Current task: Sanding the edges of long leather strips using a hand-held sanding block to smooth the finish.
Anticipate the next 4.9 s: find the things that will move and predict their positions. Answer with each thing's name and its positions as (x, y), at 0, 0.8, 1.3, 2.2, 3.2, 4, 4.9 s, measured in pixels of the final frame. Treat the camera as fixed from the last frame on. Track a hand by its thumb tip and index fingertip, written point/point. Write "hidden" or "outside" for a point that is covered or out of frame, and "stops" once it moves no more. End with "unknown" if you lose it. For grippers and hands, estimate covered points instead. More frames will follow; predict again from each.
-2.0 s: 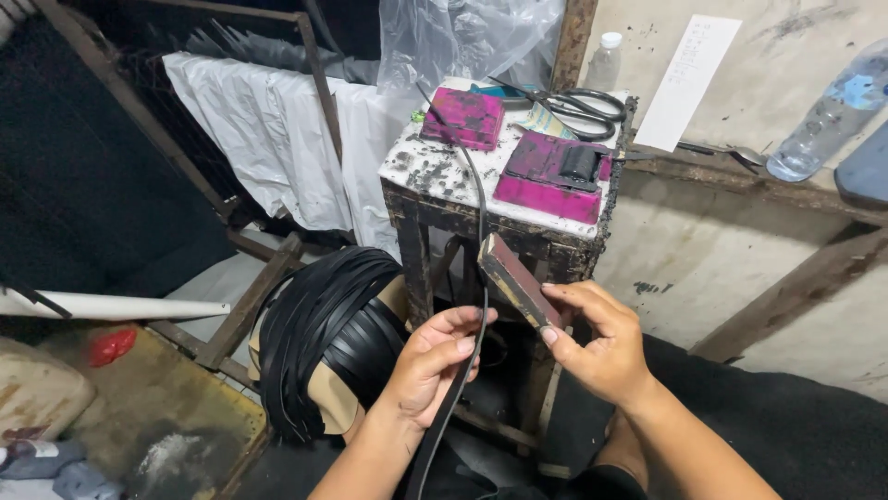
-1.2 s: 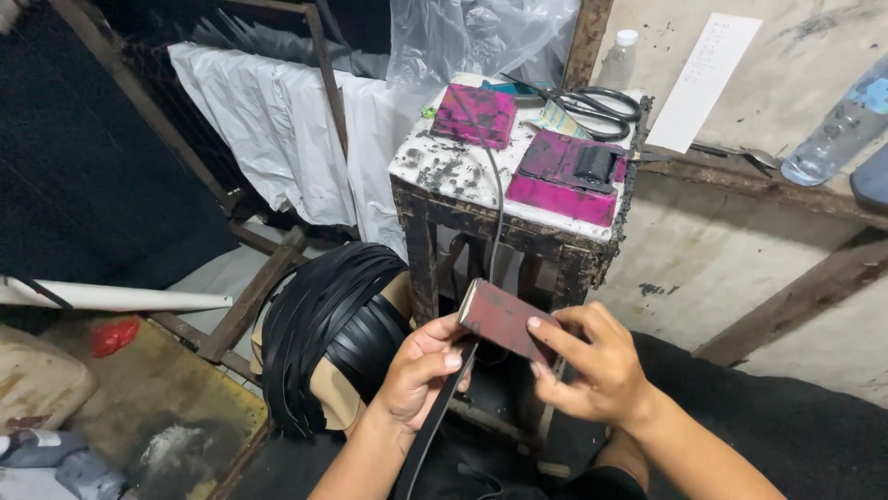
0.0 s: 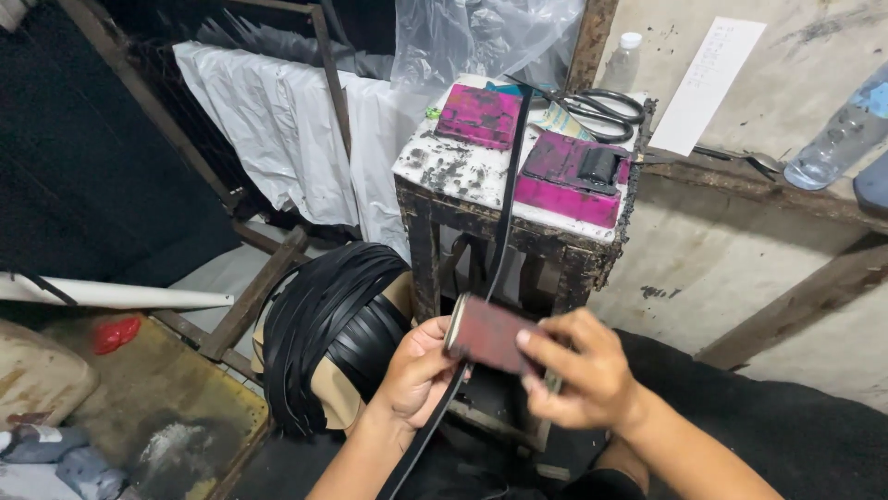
reddish-brown sanding block: (497, 336) (490, 380) (488, 370) (501, 312) (473, 376) (504, 331) (499, 361)
long black leather strip: (488, 289) (483, 307) (480, 308) (468, 353) (486, 319) (462, 364) (450, 392)
left hand: (460, 347)/(469, 329) (452, 374)/(470, 320) (452, 377)/(466, 325) (455, 374)/(483, 324) (467, 353)/(479, 321) (452, 376)/(480, 328) (453, 378)/(474, 320)
right hand: (530, 369)/(525, 338) (530, 398)/(519, 338) (532, 398)/(502, 339) (530, 346)/(543, 297) (508, 405)/(507, 352) (533, 366)/(537, 313) (533, 386)/(531, 337)

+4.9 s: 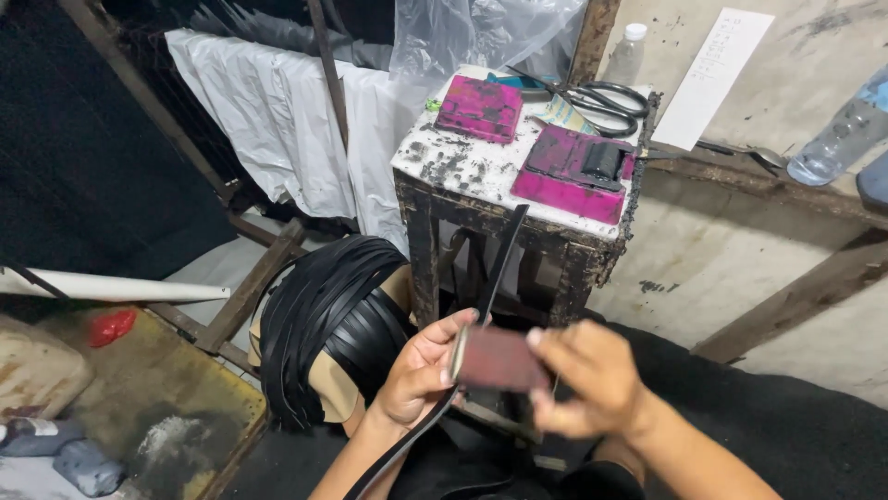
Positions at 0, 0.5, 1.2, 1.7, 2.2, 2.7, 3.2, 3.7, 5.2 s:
reddish-brown sanding block: (501, 358) (481, 403) (497, 376) (538, 308) (527, 332) (517, 365) (499, 400) (576, 281) (605, 93)
long black leather strip: (451, 389) (467, 351) (449, 413) (447, 417) (442, 426) (436, 431) (427, 437) (436, 430) (459, 352)
left hand: (455, 376)/(475, 316) (455, 369)/(473, 315) (463, 369)/(475, 347) (453, 398)/(480, 327) (466, 366)/(479, 342) (460, 388)/(487, 328) (465, 390)/(482, 334) (451, 404)/(476, 347) (489, 319)/(467, 248)
right hand: (536, 384)/(534, 334) (518, 435)/(514, 380) (530, 414)/(535, 352) (565, 343)/(580, 296) (553, 363)/(564, 317) (549, 394)/(552, 341) (535, 432)/(532, 377) (592, 322)/(611, 278) (503, 421)/(486, 366)

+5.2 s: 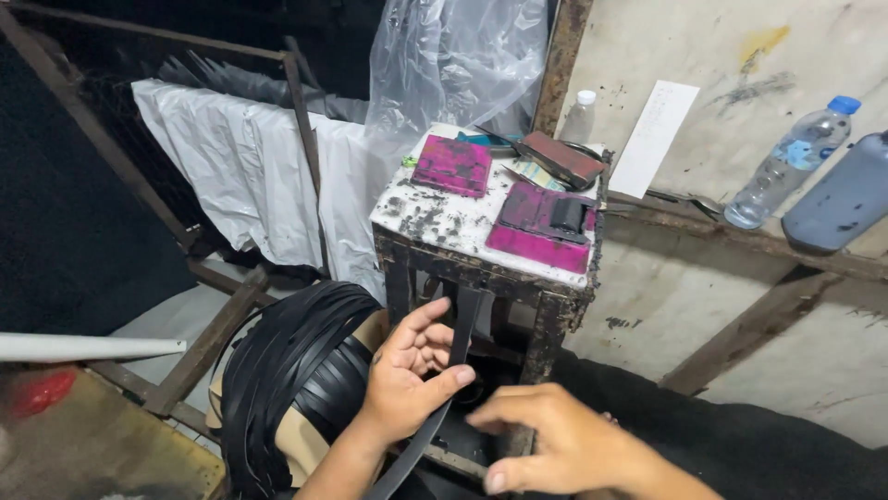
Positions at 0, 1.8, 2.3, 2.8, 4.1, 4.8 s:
long black leather strip: (440, 410) (591, 399) (638, 405) (596, 399) (530, 239) (482, 119)
right hand: (488, 484)/(467, 424) (773, 382)/(757, 367) (774, 361)/(761, 344) (710, 374)/(696, 349) (673, 265)/(671, 256) (584, 186)/(590, 180)

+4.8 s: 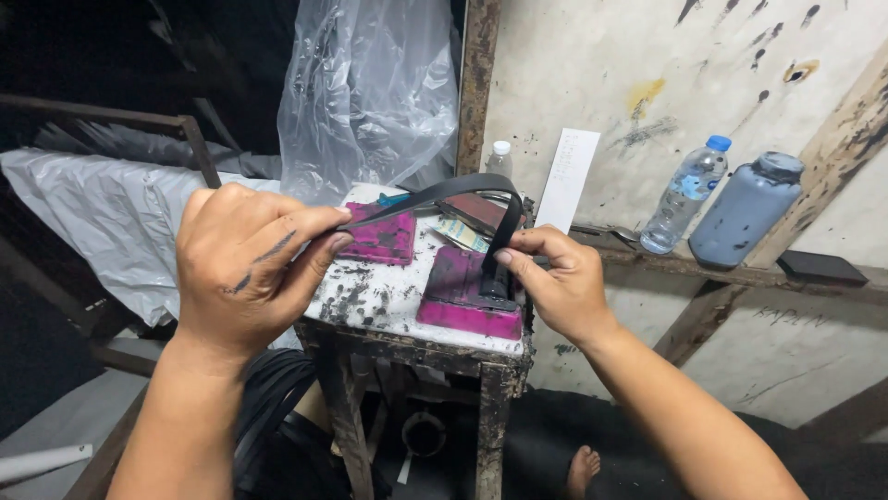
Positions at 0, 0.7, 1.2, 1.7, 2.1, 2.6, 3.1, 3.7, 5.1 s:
long black leather strip: (388, 208) (327, 215) (297, 219) (313, 275) (318, 275) (325, 270) (501, 273) (529, 281) (563, 290)
left hand: (339, 227)/(340, 219) (309, 212)/(305, 206) (261, 226)/(262, 216) (447, 275)/(447, 252) (463, 271)/(468, 266) (475, 270)/(478, 269) (474, 277)/(478, 270) (468, 279)/(473, 271) (460, 281)/(465, 274)
right hand: (504, 257)/(510, 249) (502, 266)/(507, 255) (490, 269)/(480, 249) (484, 274)/(473, 271) (489, 274)/(483, 275) (507, 275)/(505, 278) (551, 282)/(553, 283) (635, 310)/(644, 306) unknown

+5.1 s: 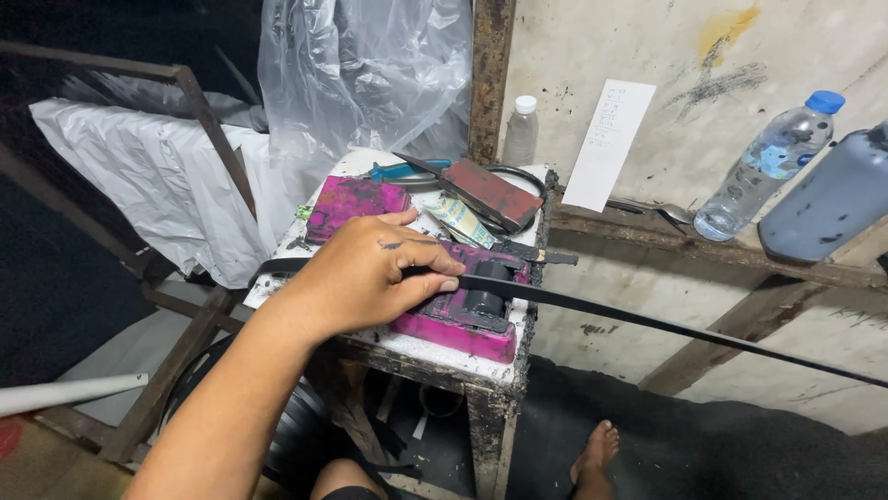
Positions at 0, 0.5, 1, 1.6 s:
long black leather strip: (583, 306) (576, 307) (582, 303) (612, 304)

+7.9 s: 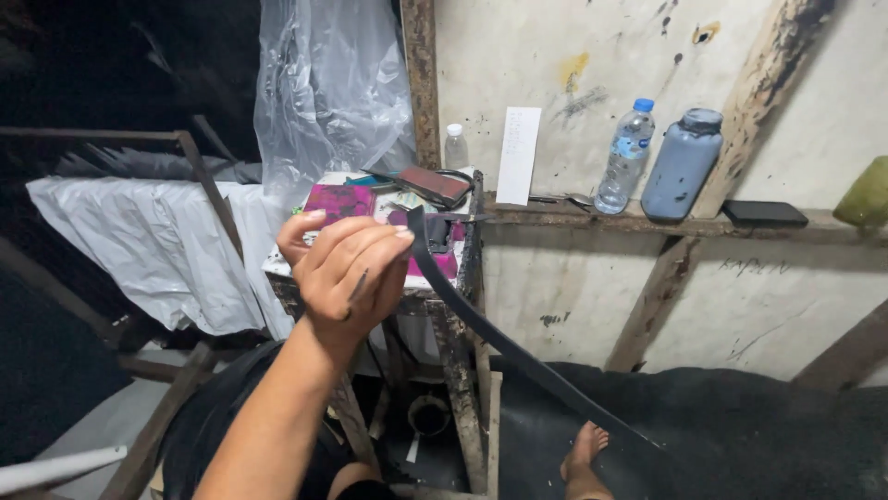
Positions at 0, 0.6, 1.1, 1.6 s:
long black leather strip: (534, 368) (514, 450) (680, 490) (786, 398)
left hand: (410, 249)/(414, 243) (371, 292)/(380, 289) (494, 238)/(497, 229) outside/(821, 131)

